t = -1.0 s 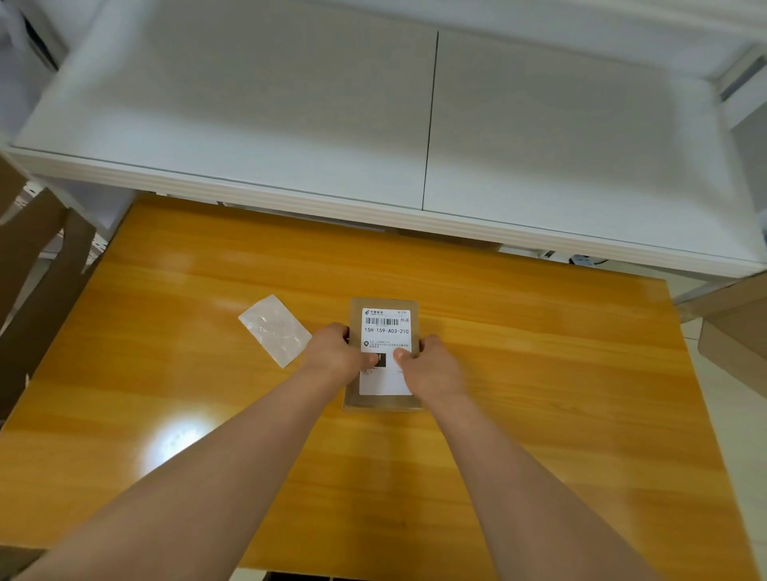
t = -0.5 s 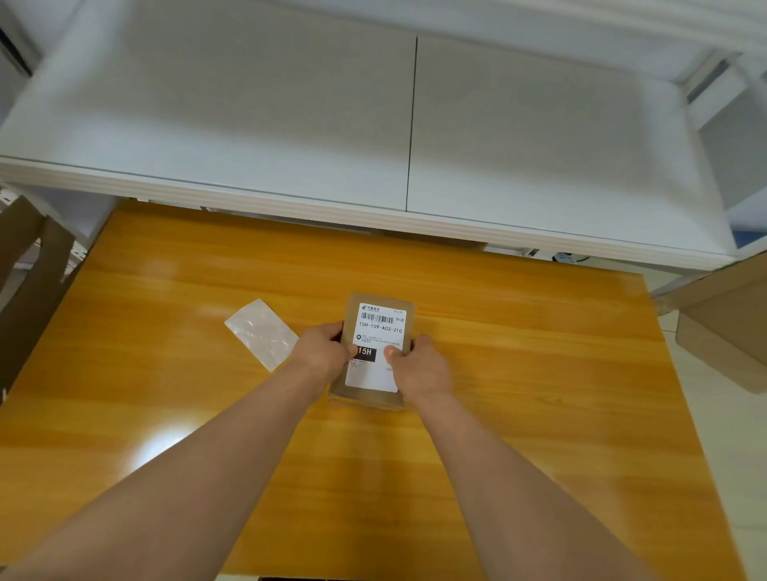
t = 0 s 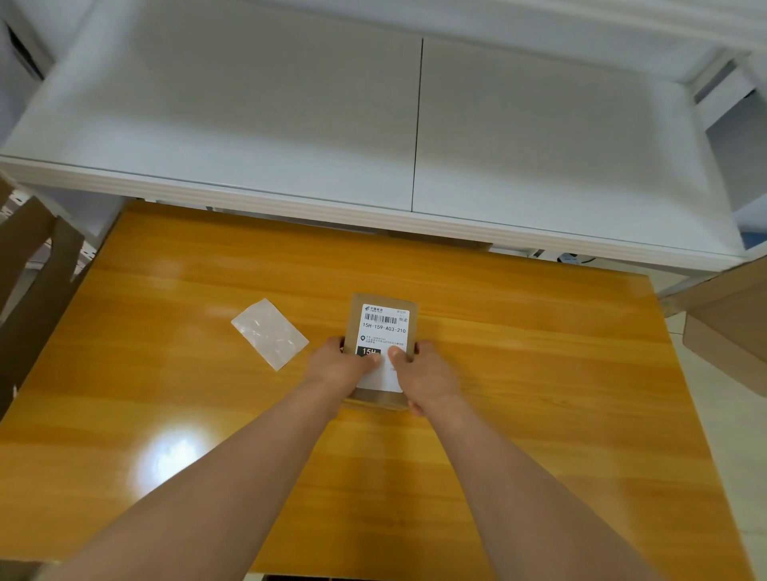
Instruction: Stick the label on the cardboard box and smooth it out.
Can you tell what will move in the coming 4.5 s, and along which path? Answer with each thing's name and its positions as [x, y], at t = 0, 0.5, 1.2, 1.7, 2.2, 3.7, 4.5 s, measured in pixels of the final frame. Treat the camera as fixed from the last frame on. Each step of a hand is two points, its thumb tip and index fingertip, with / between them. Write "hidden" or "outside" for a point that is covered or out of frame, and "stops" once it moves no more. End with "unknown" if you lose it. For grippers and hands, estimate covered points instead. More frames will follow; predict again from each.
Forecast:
left hand: [380, 356]/[361, 346] [388, 362]/[361, 344] [372, 355]/[368, 333] [356, 339]/[356, 330] [358, 371]/[365, 337] [370, 375]/[359, 335] [369, 380]/[360, 337]
right hand: [393, 346]/[405, 357] [379, 352]/[397, 361] [385, 351]/[390, 362] [392, 381]/[387, 366] [383, 379]/[384, 363] [389, 366]/[388, 367] [398, 388]/[387, 377]

